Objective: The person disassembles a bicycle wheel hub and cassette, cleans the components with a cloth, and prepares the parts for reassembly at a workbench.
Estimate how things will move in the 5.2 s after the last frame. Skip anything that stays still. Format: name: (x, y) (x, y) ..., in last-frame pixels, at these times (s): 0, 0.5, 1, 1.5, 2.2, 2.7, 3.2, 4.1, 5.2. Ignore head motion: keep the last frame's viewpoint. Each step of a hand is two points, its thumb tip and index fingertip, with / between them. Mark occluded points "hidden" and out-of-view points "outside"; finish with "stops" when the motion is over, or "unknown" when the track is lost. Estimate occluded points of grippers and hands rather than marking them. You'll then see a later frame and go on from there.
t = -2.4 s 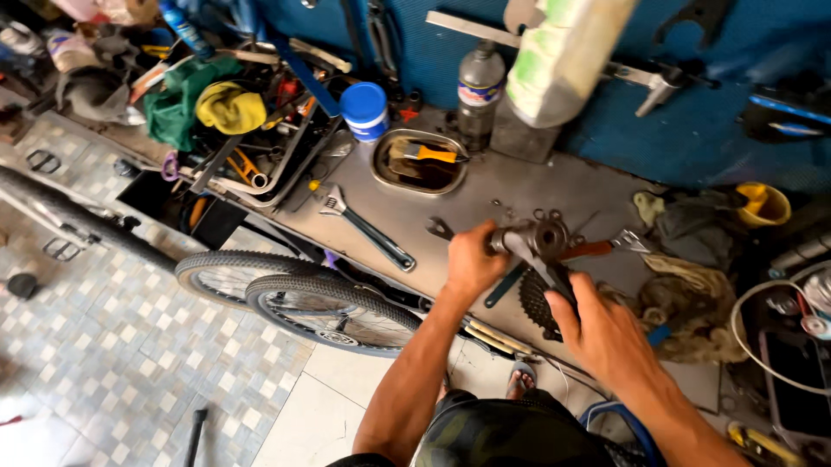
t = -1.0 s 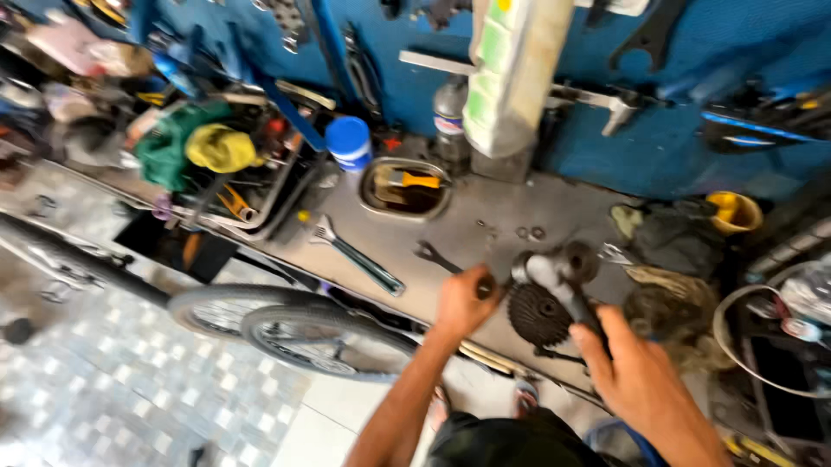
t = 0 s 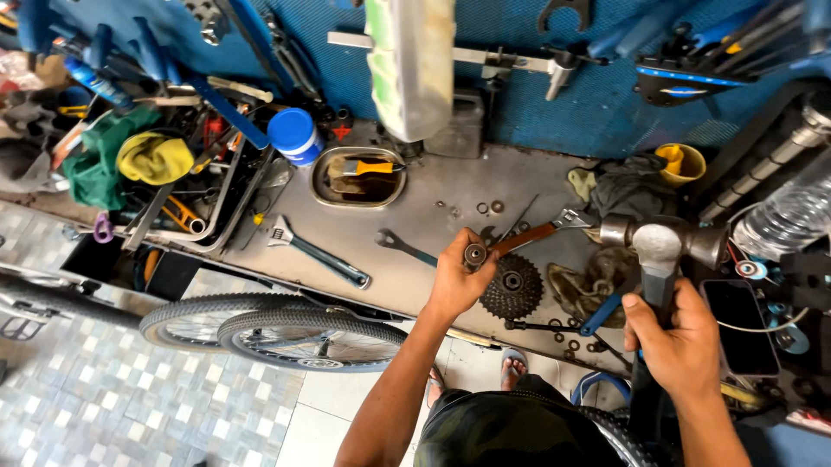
ball-peen hammer with dark handle: (654, 311) (643, 322) (716, 336) (738, 333) (688, 246) (512, 260) (481, 266) (582, 277) (506, 276)
adjustable wrench with orange-brown handle: (535, 233) (535, 233) (535, 233) (557, 187) (530, 292) (462, 339) (438, 332) (409, 274) (398, 259)
short metal hub axle: (474, 256) (594, 299) (659, 311) (667, 303) (604, 218) (475, 262) (447, 269) (528, 272) (469, 241)
left hand: (494, 256)/(481, 254) (598, 320)/(600, 295) (508, 254)/(503, 231) (541, 178)/(540, 170) (555, 243)/(547, 257) (480, 284)/(474, 296) (453, 293)/(444, 304) (364, 235)/(385, 241) (336, 264)/(359, 251)
right hand: (630, 300)/(639, 299) (608, 308)/(617, 299) (682, 310)/(693, 304) (702, 306)/(714, 297) (637, 234)/(661, 211) (493, 270)/(502, 242) (466, 280)/(477, 256) (548, 277)/(558, 260) (475, 262)/(479, 237)

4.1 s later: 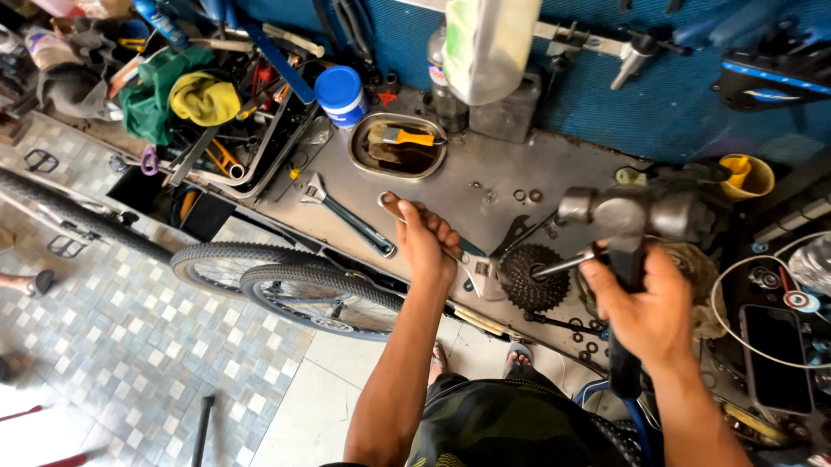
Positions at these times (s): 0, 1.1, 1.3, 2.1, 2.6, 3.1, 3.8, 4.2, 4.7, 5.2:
ball-peen hammer with dark handle: (626, 275) (541, 264) (553, 265) (575, 246) (605, 248) (612, 247) (647, 225) (678, 227) (607, 244) (615, 251)
adjustable wrench with orange-brown handle: (444, 246) (435, 229) (437, 231) (493, 292) (494, 261) (503, 265) (507, 257) (477, 261) (444, 290) (459, 287)
short metal hub axle: (566, 263) (506, 224) (507, 226) (532, 223) (518, 203) (524, 206) (521, 192) (510, 218) (510, 218) (491, 190)
left hand: (401, 203)/(420, 212) (368, 228)/(393, 218) (369, 232)/(394, 222) (503, 271)/(519, 280) (502, 244)/(510, 258) (512, 245)/(518, 263) (517, 237)/(519, 252) (480, 240)/(490, 255) (452, 271)/(459, 283) (466, 267)/(470, 277)
right hand: (588, 270)/(602, 254) (511, 245)/(518, 221) (532, 221)/(527, 214) (532, 224)/(532, 214) (584, 247)/(602, 229) (595, 249)/(612, 241) (622, 221)/(644, 210) (645, 220)/(670, 196) (569, 213)/(592, 191) (497, 189)/(507, 173)

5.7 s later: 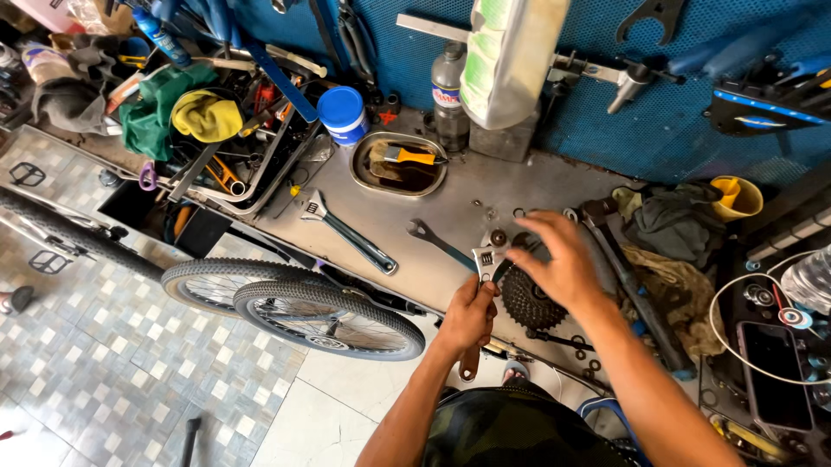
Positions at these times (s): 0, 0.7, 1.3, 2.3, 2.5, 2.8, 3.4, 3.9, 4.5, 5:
ball-peen hammer with dark handle: (630, 282) (632, 273) (605, 285) (693, 308) (576, 273) (609, 280) (633, 299) (614, 318) stops
adjustable wrench with orange-brown handle: (479, 305) (488, 296) (498, 298) (504, 286) (503, 286) (497, 290) (454, 273) (458, 272) (448, 275) (444, 273)
short metal hub axle: (499, 239) (511, 230) (521, 232) (525, 228) (517, 238) (501, 224) stops
small dark sealed bearing: hidden hidden hidden hidden hidden hidden hidden (788, 299) (774, 302) (765, 315)
left hand: (490, 283)/(495, 294) (500, 273)/(503, 287) (512, 274)/(516, 283) (516, 268)/(518, 281) (517, 269)/(518, 280) (508, 269)/(511, 282) (478, 273)/(460, 266) (475, 270)/(464, 261) (490, 252)/(480, 240) (566, 259)/(582, 247)
right hand: (510, 256)/(519, 224) (624, 261)/(628, 265) (599, 287)/(609, 283) (652, 304)/(679, 299) (572, 276)/(586, 271) (598, 281)/(612, 271) (628, 285)/(652, 268) (770, 298)/(802, 282) (765, 315)/(783, 290) outside

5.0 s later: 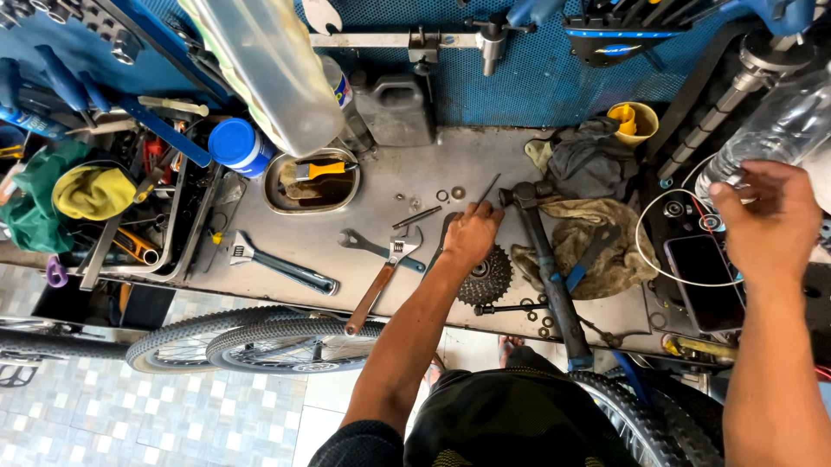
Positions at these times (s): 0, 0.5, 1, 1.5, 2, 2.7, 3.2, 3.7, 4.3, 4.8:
ball-peen hammer with dark handle: (548, 269) (548, 269) (548, 269) (548, 269) (548, 269) (548, 269) (566, 245) (558, 206) (548, 204) (548, 204)
small steel ring bearing: (486, 224) (478, 226) (476, 255) (472, 261) (445, 195) hidden hidden hidden hidden hidden
small dark sealed bearing: (662, 230) (642, 259) (523, 259) (517, 262) (592, 302) hidden hidden hidden hidden hidden
thin metal rod: (486, 195) (486, 195) (486, 195) (486, 195) (486, 195) (486, 195) (482, 207) (469, 204) stops
dirty tan rag: (591, 246) (591, 246) (591, 246) (591, 246) (591, 246) (591, 246) (591, 246) (591, 246) (610, 242) (610, 239)
left hand: (487, 230)/(498, 213) (471, 233)/(479, 213) (473, 267)/(451, 238) (468, 270)/(446, 246) (440, 195)/(442, 187) (488, 215)/(490, 195) (467, 199)/(473, 178) (486, 280)/(485, 257) (520, 272)/(518, 255) (479, 283)/(467, 254)
right hand: (715, 195)/(743, 185) (650, 244)/(642, 238) (488, 265)/(487, 253) (481, 269)/(481, 261) (560, 299)/(558, 285) (571, 290)/(583, 279) (595, 311)/(625, 298) (584, 252)/(608, 236) (540, 265)/(544, 248) (631, 264)/(652, 253)

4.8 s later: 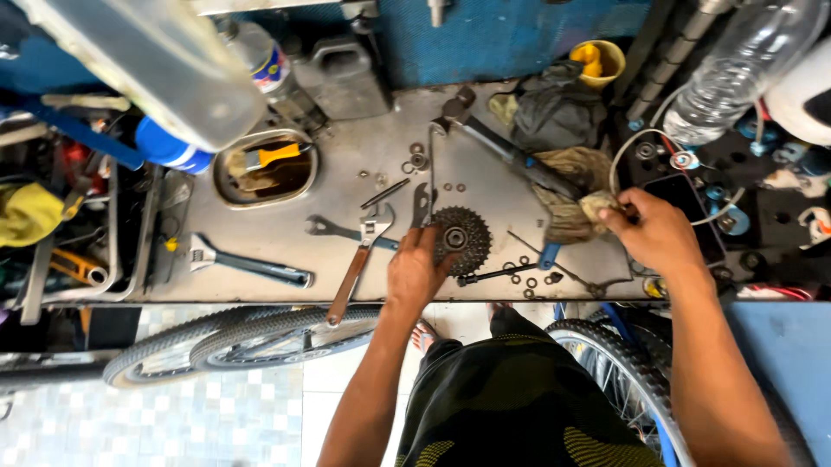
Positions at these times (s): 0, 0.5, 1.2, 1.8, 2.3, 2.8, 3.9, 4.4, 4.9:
dirty tan rag: (578, 195) (536, 210) (532, 217) (532, 217) hidden hidden hidden hidden hidden
bicycle wheel with black tire: (288, 337) (288, 337) (288, 337) (288, 337) (288, 337) (288, 337) (292, 354) outside outside
left hand: (452, 256)/(437, 228) (450, 253)/(439, 240) (451, 257)/(439, 243) (362, 278)/(345, 270) (362, 299)/(338, 287) (358, 308)/(342, 298) (276, 334)/(279, 338) outside outside
right hand: (600, 217)/(620, 202) (513, 245)/(526, 213) (476, 250)/(485, 226) (455, 252)/(462, 227) (463, 255)/(472, 232) (451, 216)/(444, 206) (408, 354)/(405, 331) (320, 407)/(312, 388) outside/(270, 453)

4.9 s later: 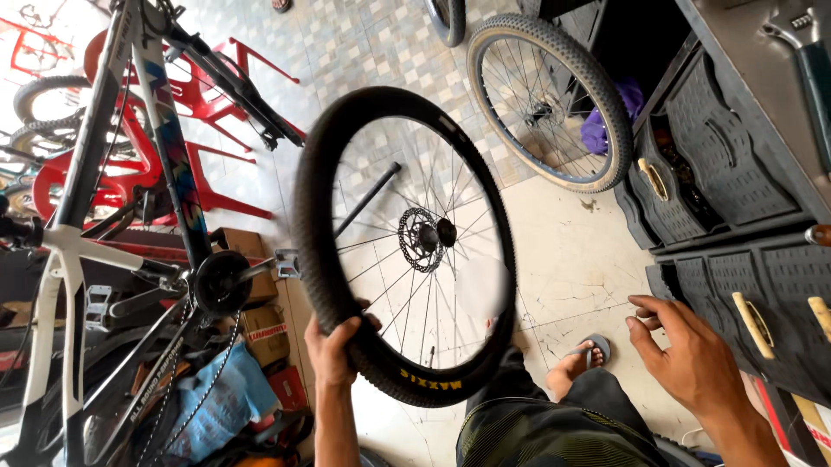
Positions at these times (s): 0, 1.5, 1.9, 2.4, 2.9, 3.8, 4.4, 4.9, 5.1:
bicycle wheel with black tire: (410, 246) (396, 160) (412, 149) (416, 158) (417, 145) (505, 214) (615, 222) (801, 230) (801, 230)
bicycle wheel with tan-wall tire: (548, 104) (534, 93) (492, 102) (500, 99) (544, 108) (591, 127) stops
left hand: (356, 320)/(352, 301) (391, 206)/(368, 194) (399, 197)/(380, 193) (402, 196)/(385, 191) (399, 172)/(380, 160) (469, 201)/(494, 192) (661, 255)/(681, 244) outside outside
right hand: (631, 325)/(637, 300) (548, 76)/(582, 36) (466, 119)/(477, 102) (496, 95)/(511, 73) (560, 71)/(578, 48) (495, 422)/(498, 426) (672, 450)/(685, 447) outside outside

